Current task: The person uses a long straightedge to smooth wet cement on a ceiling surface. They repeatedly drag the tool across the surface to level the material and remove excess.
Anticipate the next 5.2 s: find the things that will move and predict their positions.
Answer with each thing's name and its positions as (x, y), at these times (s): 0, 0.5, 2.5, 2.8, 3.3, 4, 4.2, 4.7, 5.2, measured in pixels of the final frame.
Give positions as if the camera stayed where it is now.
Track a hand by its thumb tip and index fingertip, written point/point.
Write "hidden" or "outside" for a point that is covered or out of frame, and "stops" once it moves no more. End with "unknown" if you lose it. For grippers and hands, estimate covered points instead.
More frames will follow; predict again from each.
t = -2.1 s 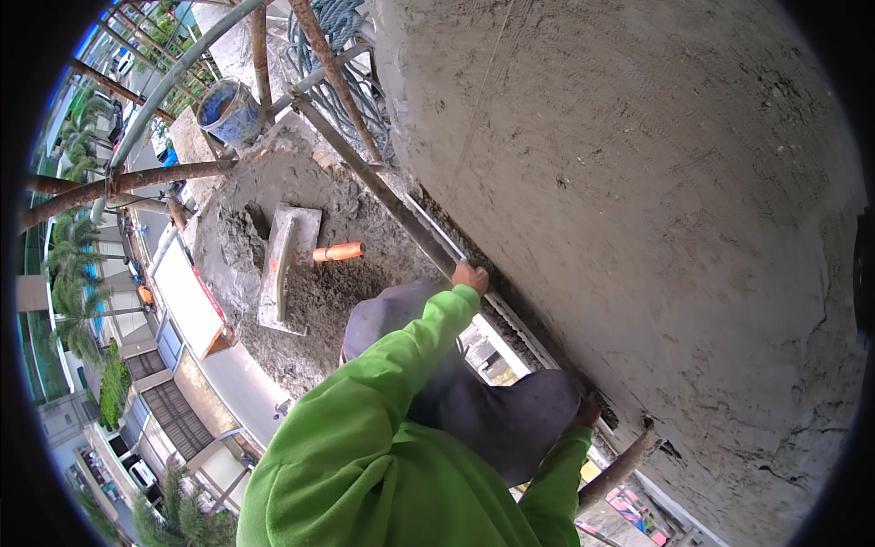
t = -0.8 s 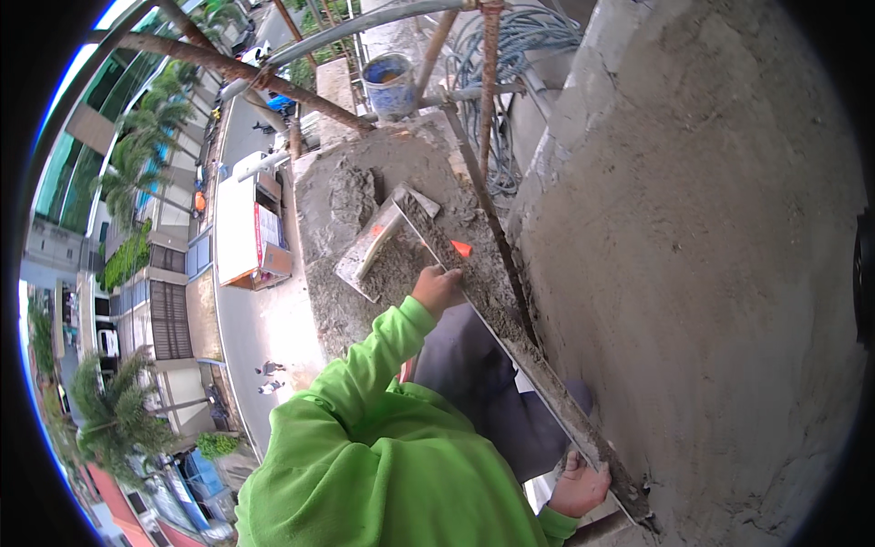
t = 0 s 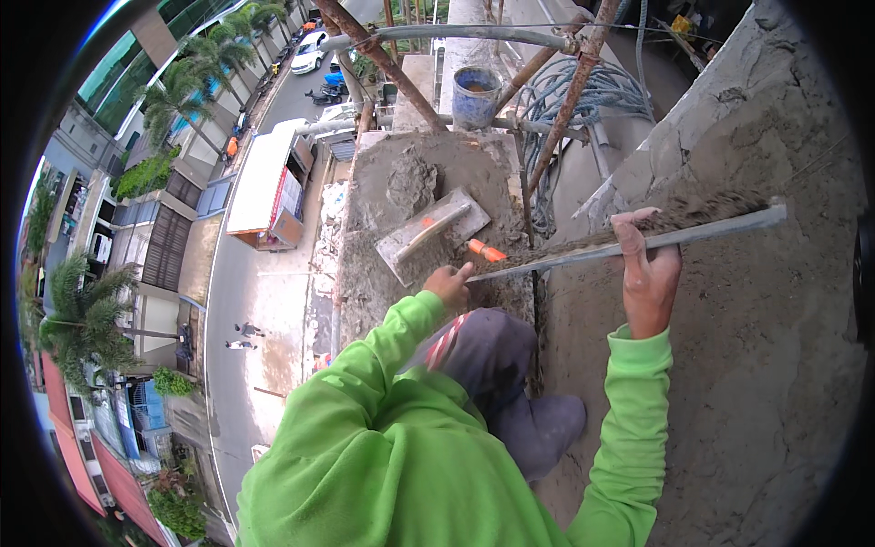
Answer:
long metal straightedge: (588, 252) (567, 210) (603, 389) (576, 394) (494, 294) (521, 265) (538, 311) (542, 389) (542, 394)
left hand: (474, 265)/(469, 276) (594, 225)/(592, 147) (480, 312)/(485, 315) (529, 291)/(541, 303) (477, 168)/(488, 170) (532, 217)/(522, 218) (548, 283)/(537, 287) (554, 371)/(539, 372) (552, 376)/(538, 377)
right hand: (637, 225)/(642, 223) (567, 189)/(593, 185) (689, 546)/(709, 526) (622, 484)/(624, 467) (597, 544)/outside (570, 540)/outside stops

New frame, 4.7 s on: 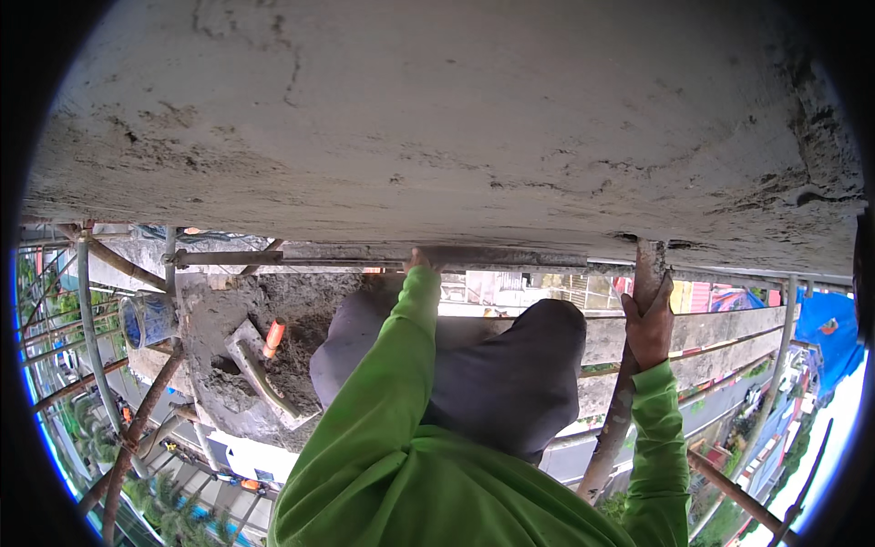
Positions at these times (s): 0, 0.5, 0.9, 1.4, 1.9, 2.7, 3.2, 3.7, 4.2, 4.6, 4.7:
long metal straightedge: (435, 256) (442, 253) (458, 255) (463, 252) (448, 252) (361, 251) (392, 251) (404, 246) (398, 250) (361, 251) (359, 251)
left hand: (412, 244)/(415, 256) (420, 244)/(422, 255) (455, 243)/(444, 251) (453, 245)/(451, 247) (445, 237)/(434, 244) (344, 244)/(336, 250) (368, 247)/(363, 250) (398, 246)/(399, 243) (399, 244)/(391, 256) (341, 251)/(349, 249) (340, 253)/(348, 250)

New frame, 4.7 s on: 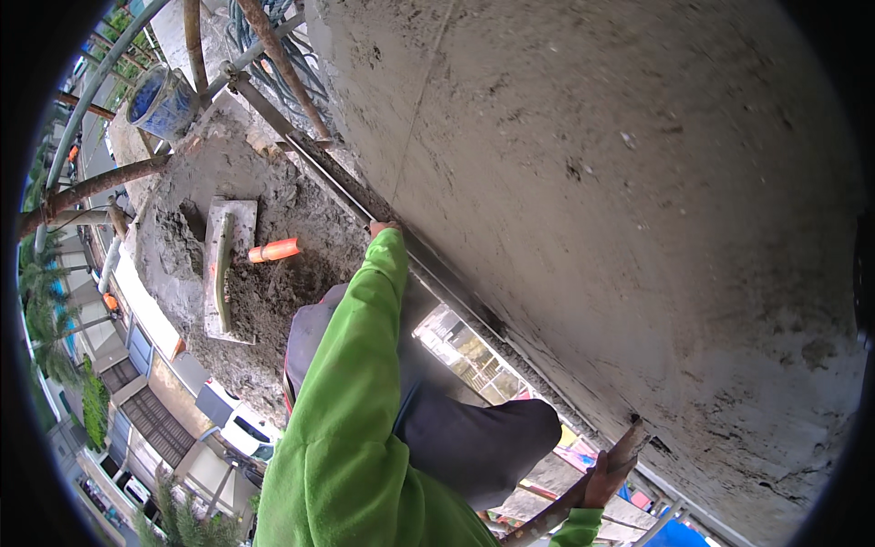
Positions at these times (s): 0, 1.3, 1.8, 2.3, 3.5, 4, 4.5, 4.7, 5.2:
long metal straightedge: (394, 228) (465, 288) (457, 290) (406, 237) (414, 241) (411, 245) (429, 249) (444, 255) (467, 263)
left hand: (378, 215)/(386, 219) (460, 284)/(474, 288) (466, 299)/(453, 282) (393, 212)/(389, 212) (402, 228)/(399, 226) (395, 216)/(396, 219) (421, 243)/(415, 242) (430, 241)/(426, 231) (480, 271)/(471, 246)

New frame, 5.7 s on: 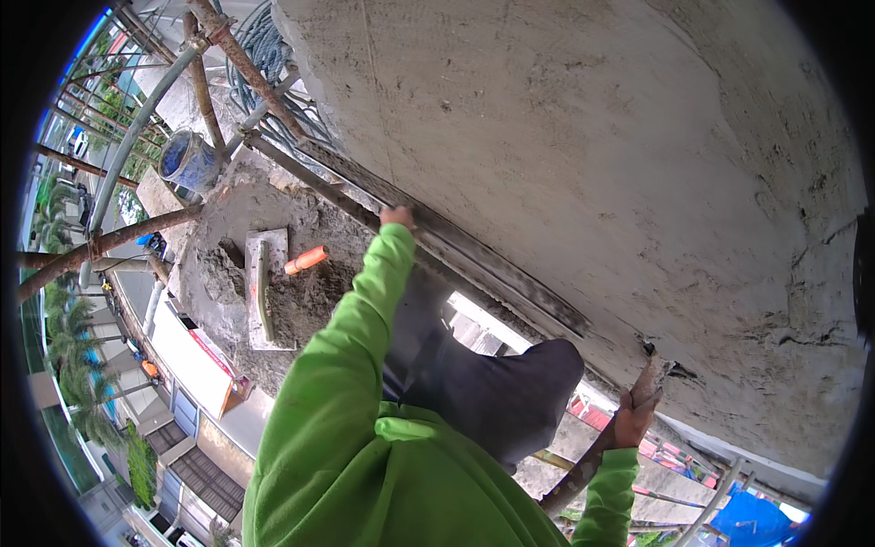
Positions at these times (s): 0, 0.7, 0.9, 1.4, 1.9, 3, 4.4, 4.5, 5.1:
long metal straightedge: (437, 232) (477, 245) (467, 242) (448, 242) (442, 241) (472, 260) (492, 258) (490, 250) (270, 273)
left hand: (415, 234)/(404, 222) (451, 213)/(443, 206) (432, 216)/(426, 207) (421, 224)/(409, 213) (423, 226)/(416, 214) (363, 166)/(354, 174) (419, 190)/(408, 200) (403, 170)/(393, 182) (105, 250)/(131, 220)
right hand: (628, 392)/(661, 386) (625, 391)/(658, 385) (625, 392)/(660, 386) (625, 392)/(659, 386) (630, 394)/(668, 388) (556, 318)/(554, 314) (620, 355)/(622, 358) (624, 351)/(625, 354) (445, 298)/(430, 302)

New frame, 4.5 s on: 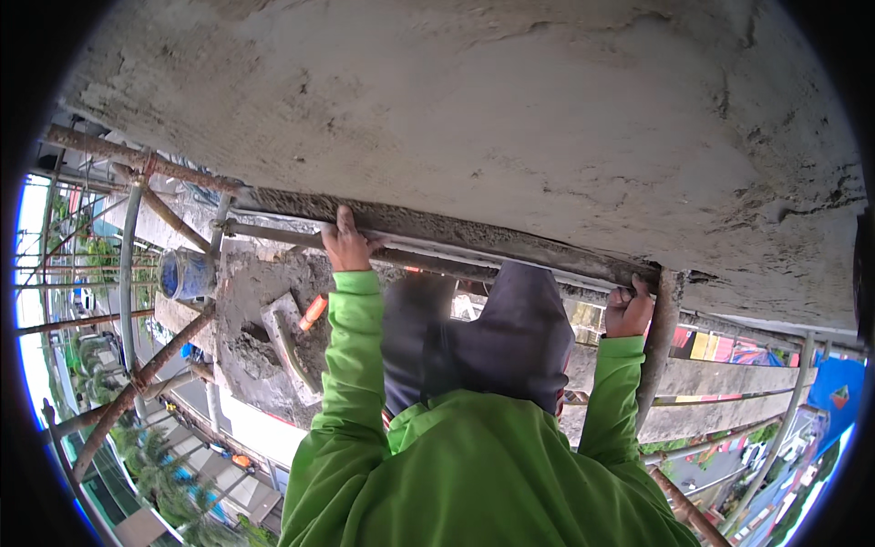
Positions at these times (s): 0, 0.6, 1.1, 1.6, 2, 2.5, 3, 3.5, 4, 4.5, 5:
long metal straightedge: (451, 238) (271, 339) (198, 394) (191, 404) (163, 445) (221, 449) (253, 426) (732, 299) (726, 413) (733, 336) (732, 317)
left hand: (341, 205)/(343, 216) (142, 375)/(153, 343) (121, 430)/(130, 395) (141, 446)/(136, 388) (120, 478)/(117, 422) unknown
right hand: (637, 279)/(640, 282) (429, 299)/(418, 307) (440, 305)/(428, 314) (460, 299)/(450, 308) (285, 361)/(272, 337) (298, 427)/(272, 394) (314, 462)/(289, 419) (613, 414)/(609, 369) (783, 405)/(784, 393) (767, 338)/(766, 347) (766, 321)/(769, 334)

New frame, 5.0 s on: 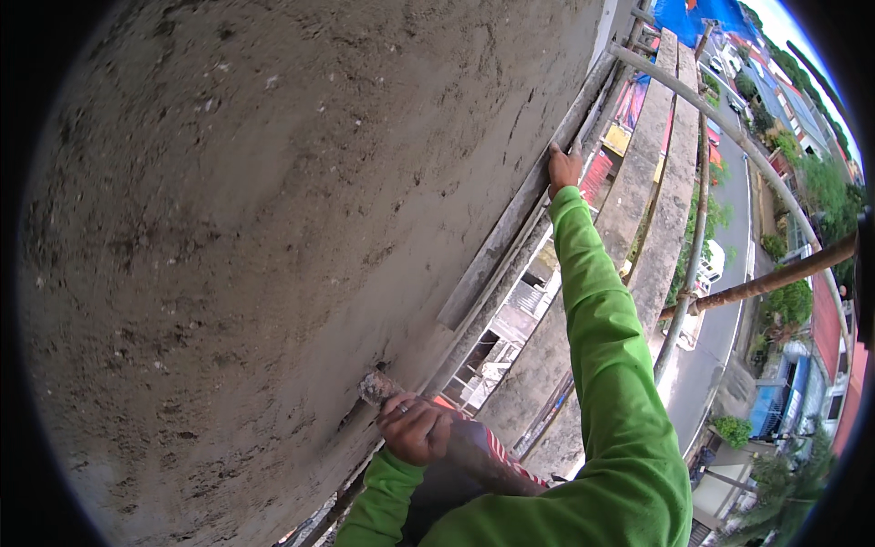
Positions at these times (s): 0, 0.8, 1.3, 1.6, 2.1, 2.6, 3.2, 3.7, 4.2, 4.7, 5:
long metal straightedge: (533, 198) (533, 195) (497, 231) (545, 185) (550, 171) (531, 200) (550, 170) (540, 187) (537, 192) (553, 165) (545, 176)
right hand: (555, 144)/(577, 137) (560, 141)/(579, 134) (529, 171)/(548, 160) (569, 148)/(567, 142) (568, 129)/(573, 133) (558, 128)/(566, 133) (570, 132)/(570, 132) (573, 139)/(575, 141) (568, 142)/(564, 135) (572, 131)/(576, 132) (571, 131)/(571, 136)

